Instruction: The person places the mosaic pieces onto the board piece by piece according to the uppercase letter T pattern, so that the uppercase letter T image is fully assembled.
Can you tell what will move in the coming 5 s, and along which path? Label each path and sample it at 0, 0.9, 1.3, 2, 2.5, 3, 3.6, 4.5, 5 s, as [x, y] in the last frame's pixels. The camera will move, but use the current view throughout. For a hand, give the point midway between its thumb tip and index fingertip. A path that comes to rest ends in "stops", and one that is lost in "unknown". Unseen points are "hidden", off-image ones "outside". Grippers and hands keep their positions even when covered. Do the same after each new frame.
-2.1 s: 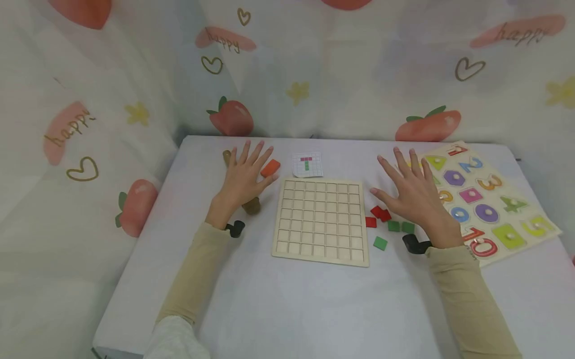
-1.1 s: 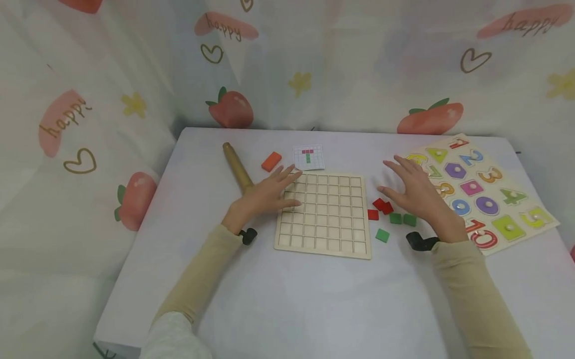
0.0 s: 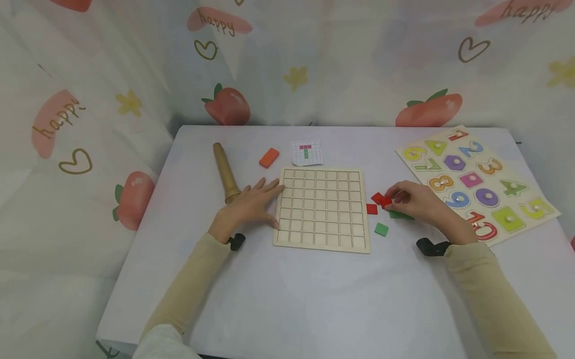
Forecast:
red square tile: [385, 201] [372, 192] [356, 187] [335, 179] [321, 181] [314, 181] stops
right hand: [394, 202] [380, 190] [365, 185] [346, 180] [331, 181] [324, 180] [325, 182] [353, 186] [376, 191]

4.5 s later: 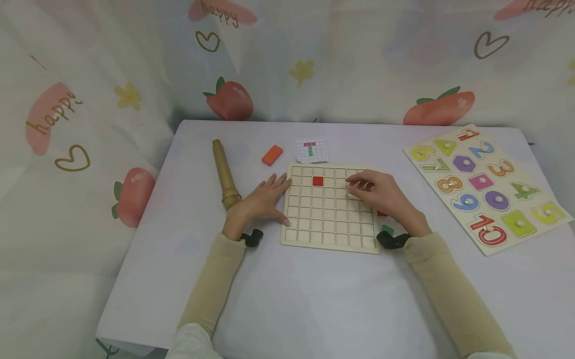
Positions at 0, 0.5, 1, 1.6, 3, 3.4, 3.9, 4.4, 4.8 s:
red square tile: [383, 200] [383, 200] [383, 200] [384, 198] [366, 187] [354, 185] [337, 182] [332, 181] [330, 181]
right hand: [358, 186] [383, 192] [396, 196] [395, 198] [378, 188] [366, 186] [349, 183] [344, 182] [344, 182]

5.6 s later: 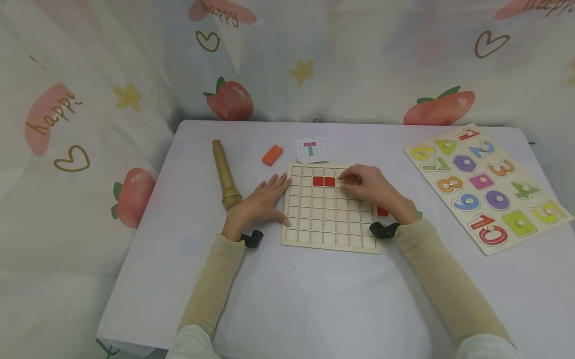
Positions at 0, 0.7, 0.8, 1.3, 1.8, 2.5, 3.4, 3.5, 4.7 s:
red square tile: [382, 210] [382, 210] [382, 210] [382, 210] [383, 209] [379, 202] [357, 188] [356, 188] [341, 182]
right hand: [350, 184] [375, 194] [379, 196] [391, 203] [392, 210] [388, 203] [366, 190] [366, 190] [351, 183]

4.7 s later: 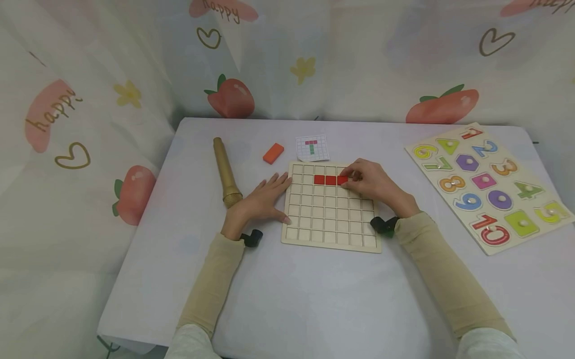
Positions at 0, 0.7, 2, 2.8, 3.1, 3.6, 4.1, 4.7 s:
green square tile: [388, 231] [388, 231] [388, 231] [389, 230] [389, 231] [388, 227] [387, 221] [372, 203]
right hand: [352, 182] [360, 182] [392, 211] [394, 230] [397, 230] [397, 226] [396, 213] [382, 197]

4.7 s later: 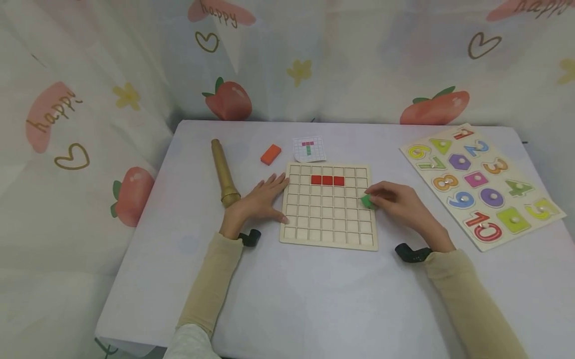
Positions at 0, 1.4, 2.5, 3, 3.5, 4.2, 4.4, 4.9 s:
green square tile: [367, 201] [330, 189] stops
right hand: [377, 196] [342, 188] [340, 189] [348, 187] [375, 183] [396, 188] [394, 193] [393, 199]

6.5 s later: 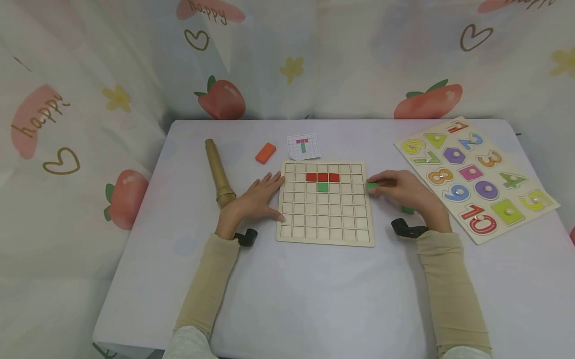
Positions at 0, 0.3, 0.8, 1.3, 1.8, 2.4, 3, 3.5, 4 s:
green square tile: [372, 185] [363, 186] [346, 191] [333, 195] [327, 198] stops
right hand: [377, 187] [370, 188] [354, 192] [342, 196] [337, 199] [333, 201] [333, 199] [336, 198] [340, 194]

